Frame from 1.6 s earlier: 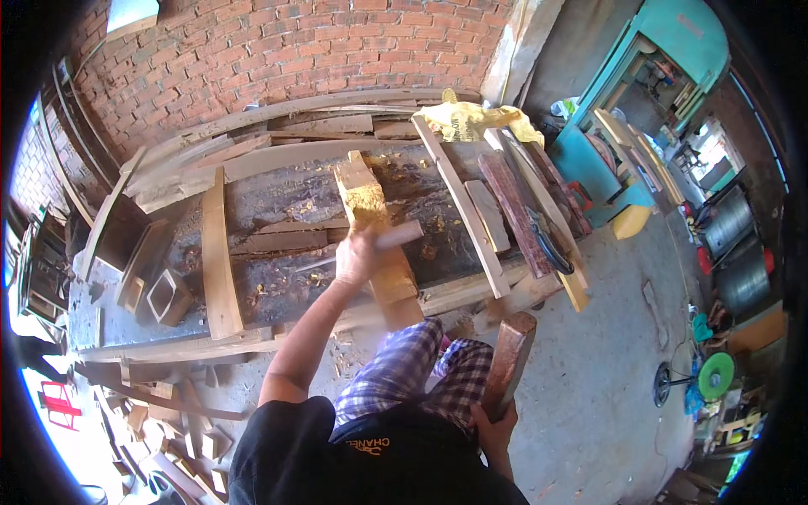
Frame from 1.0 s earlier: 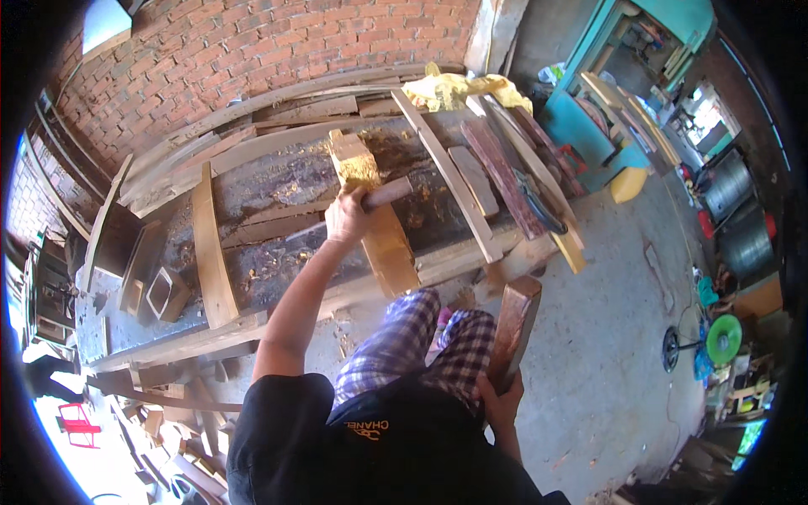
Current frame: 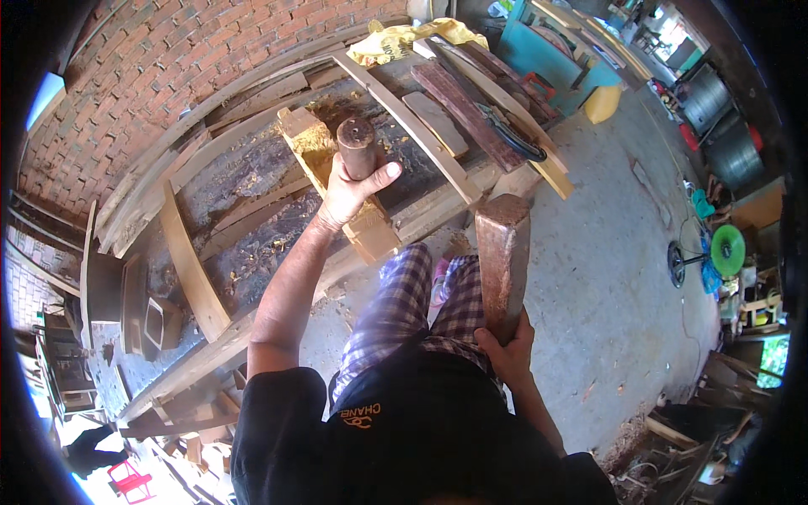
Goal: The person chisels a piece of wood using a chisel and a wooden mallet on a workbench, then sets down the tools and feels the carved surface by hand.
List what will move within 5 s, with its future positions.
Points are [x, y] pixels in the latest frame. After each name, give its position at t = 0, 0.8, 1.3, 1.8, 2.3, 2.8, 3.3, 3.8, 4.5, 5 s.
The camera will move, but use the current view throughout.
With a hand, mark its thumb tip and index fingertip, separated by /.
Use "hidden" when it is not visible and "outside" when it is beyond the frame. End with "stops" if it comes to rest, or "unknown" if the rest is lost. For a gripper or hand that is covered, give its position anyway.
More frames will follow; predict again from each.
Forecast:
wooden-handled chisel: [359, 157] [421, 204] [431, 230] [435, 241] [433, 236] [434, 236] [435, 239] [444, 239] [417, 248] [425, 255]
club-shaped wooden mallet: [502, 271] [540, 260] [550, 301] [575, 287] [518, 276] [590, 293] [507, 277] [577, 277] [563, 278] [549, 269]
left hand: [398, 168]/[380, 168] [433, 222]/[431, 201] [436, 240]/[425, 223] [438, 252]/[427, 236] [437, 246]/[427, 232] [436, 246]/[426, 232] [435, 249]/[432, 233] [445, 244]/[436, 228] [431, 251]/[416, 235] [440, 253]/[413, 245]
right hand: [477, 329]/[495, 306] [489, 322]/[506, 299] [482, 326]/[482, 326] [493, 337]/[500, 317] [479, 328]/[496, 303] [497, 333]/[517, 300] [477, 324]/[505, 295] [501, 320]/[525, 289] [490, 329]/[516, 293] [479, 326]/[503, 290]

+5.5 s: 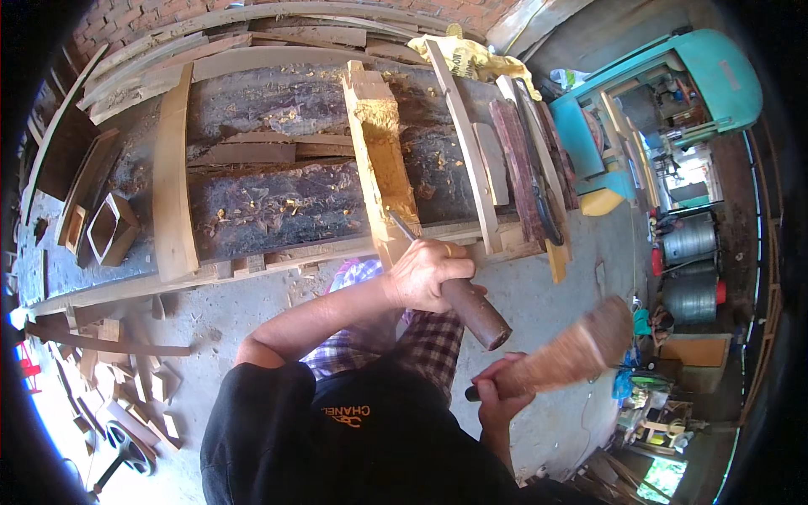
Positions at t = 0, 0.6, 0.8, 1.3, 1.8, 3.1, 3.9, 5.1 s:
wooden-handled chisel: [457, 293] [462, 286] [461, 281] [489, 272] [465, 261] [339, 127] [459, 280] [453, 280]
club-shaped wooden mallet: [566, 359] [508, 345] [551, 417] [537, 340] [536, 340] [524, 294] [540, 341] [554, 346]
left hand: [474, 299]/[457, 280] [480, 286]/[467, 275] [480, 279]/[468, 266] [511, 267]/[494, 255] [486, 251]/[469, 241] [383, 118]/[372, 133] [461, 287]/[462, 268] [460, 290]/[457, 270]
right hand: [481, 380]/[506, 360] [474, 381]/[489, 372] [468, 382]/[488, 368] [482, 370]/[508, 355] [481, 372]/[506, 358] [483, 348]/[505, 331] [487, 378]/[503, 360] [493, 387]/[517, 360]

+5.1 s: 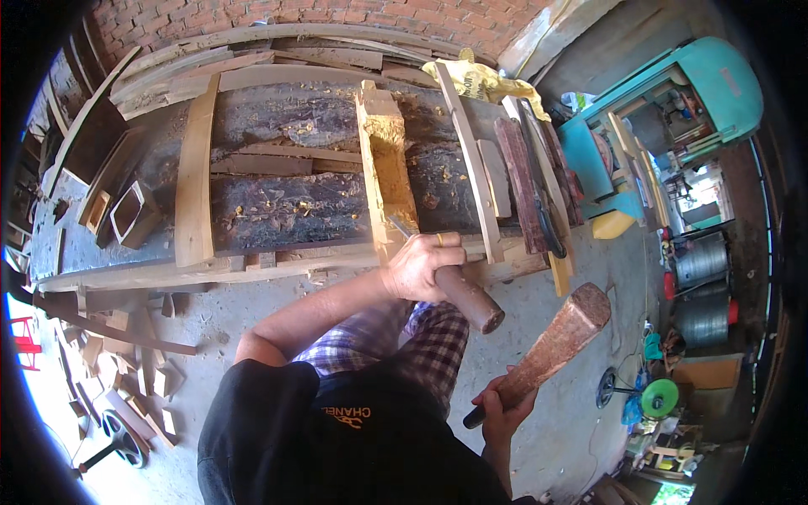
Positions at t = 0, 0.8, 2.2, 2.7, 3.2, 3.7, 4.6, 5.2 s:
wooden-handled chisel: [451, 280] [439, 250] [451, 234] [446, 232] [452, 235] [450, 287] [452, 253] [423, 153]
club-shaped wooden mallet: [552, 350] [581, 384] [545, 300] [620, 404] [633, 415] [589, 436] [481, 322] [540, 343]
left hand: [457, 291]/[454, 270] [465, 231]/[444, 228] [470, 217]/[449, 216] [468, 217]/[448, 215] [481, 230]/[456, 223] [474, 272]/[454, 269] [473, 247]/[452, 241] [468, 166]/[445, 159]
right hand: [489, 390]/[514, 365] [495, 387]/[538, 361] [487, 353]/[519, 335] [506, 368]/[547, 342] [544, 388]/[581, 358] [479, 391]/[505, 372] [450, 361]/[479, 348] [482, 370]/[495, 360]

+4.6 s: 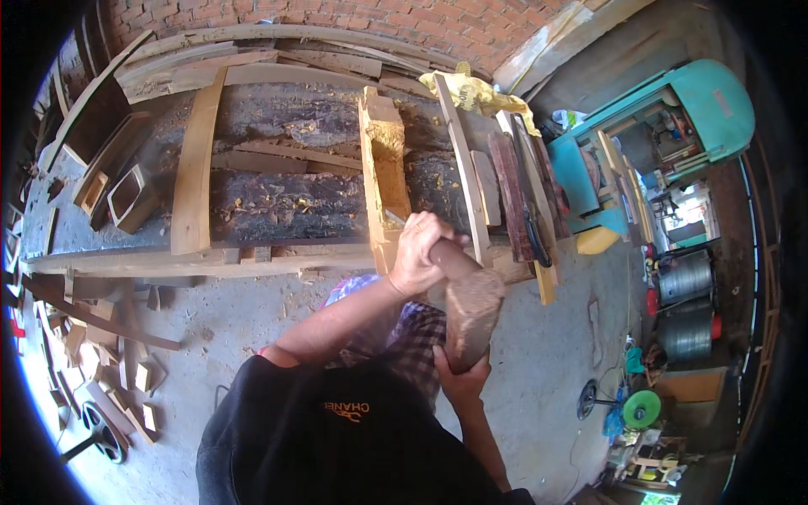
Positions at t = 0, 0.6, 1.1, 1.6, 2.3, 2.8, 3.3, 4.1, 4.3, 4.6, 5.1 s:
wooden-handled chisel: [444, 254] [423, 157] [454, 275] [450, 275] [444, 289] [449, 286] [455, 283] [446, 285] [442, 284] [419, 276] [453, 287]
club-shaped wooden mallet: [470, 322] [527, 344] [550, 362] [583, 391] [532, 376] [546, 425] [548, 442] [483, 346] [500, 351] [464, 316] [506, 327]
left hand: [465, 249]/[446, 242] [465, 171]/[443, 165] [454, 283]/[457, 265] [454, 283]/[455, 265] [446, 295]/[446, 276] [449, 291]/[452, 276] [466, 294]/[457, 275] [443, 291]/[449, 278] [434, 287]/[447, 273] [436, 275]/[434, 264] [457, 292]/[464, 272]
right hand: [439, 359]/[468, 347] [470, 369]/[482, 360] [493, 385]/[499, 376] [507, 398]/[525, 375] [447, 384]/[461, 375] [458, 398]/[483, 382] [467, 398]/[474, 383] [444, 374]/[464, 357] [453, 371]/[474, 357] [441, 354]/[459, 342] [470, 360]/[485, 346]

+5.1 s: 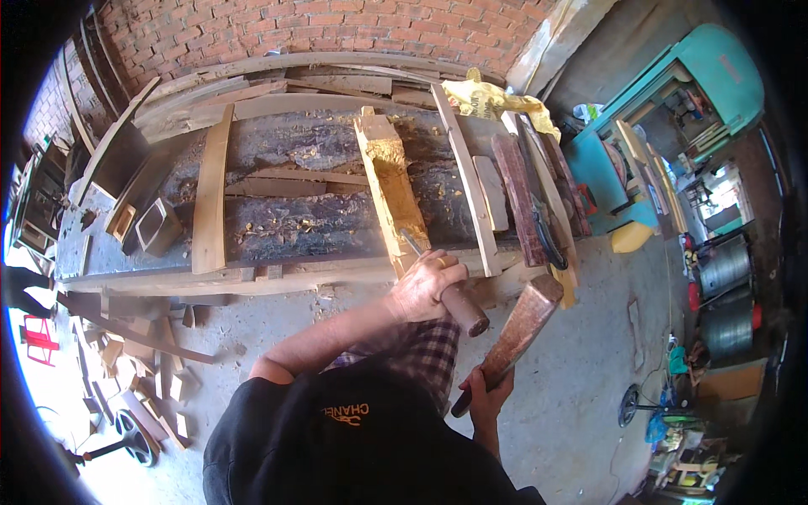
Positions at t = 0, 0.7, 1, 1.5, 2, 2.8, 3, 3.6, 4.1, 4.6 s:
wooden-handled chisel: [451, 295] [458, 269] [465, 279] [459, 268] [449, 248] [441, 279] [461, 289] [451, 269] [468, 307] [394, 257]
club-shaped wooden mallet: [515, 336] [542, 343] [539, 337] [542, 334] [595, 379] [524, 337] [543, 350] [530, 340] [527, 330] [451, 342]
left hand: [456, 301]/[461, 280] [477, 270]/[465, 256] [482, 275]/[466, 265] [479, 258]/[459, 255] [470, 237]/[452, 234] [465, 277]/[449, 264] [478, 292]/[467, 273] [467, 272]/[452, 258] [468, 312]/[468, 293] [430, 270]/[415, 257]
right hand: [476, 370]/[493, 356] [492, 377]/[505, 360] [492, 373]/[503, 356] [494, 370]/[505, 351] [499, 377]/[517, 355] [465, 375]/[493, 356] [482, 381]/[503, 361] [477, 378]/[494, 359] [478, 370]/[491, 356] [440, 384]/[451, 368]

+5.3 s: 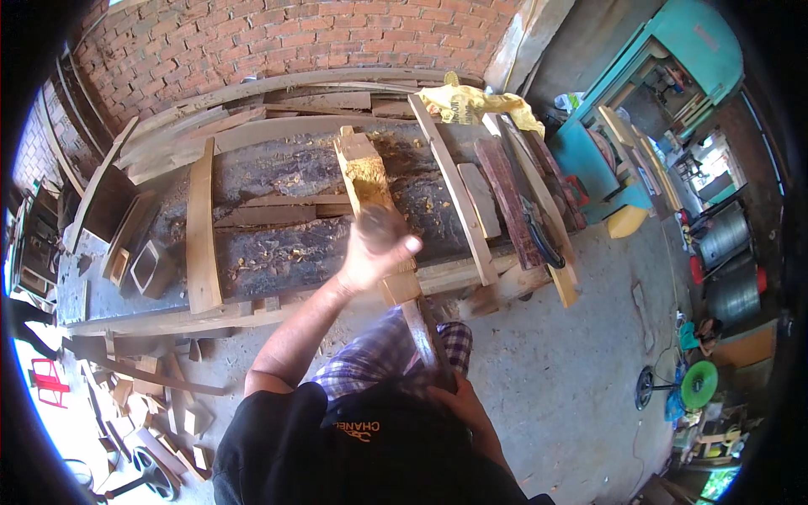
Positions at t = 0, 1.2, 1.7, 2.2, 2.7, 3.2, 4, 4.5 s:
wooden-handled chisel: [379, 234] [456, 281] [458, 280] [459, 291] [455, 295] [456, 294] [452, 303] [450, 299]
club-shaped wooden mallet: [428, 347] [600, 394] [523, 355] [521, 349] [580, 424] [503, 355] [499, 358] [574, 417]
left hand: [422, 244]/[401, 237] [463, 297]/[453, 275] [464, 295]/[459, 274] [467, 302]/[458, 284] [458, 307]/[454, 288] [457, 306]/[460, 288] [453, 310]/[455, 295] [452, 310]/[452, 292]
right hand: [429, 390]/[435, 374] [488, 408]/[504, 376] [470, 388]/[486, 377] [476, 393]/[497, 377] [476, 416]/[496, 395] [467, 399]/[486, 384] [455, 400]/[484, 384] [483, 410]/[494, 397]

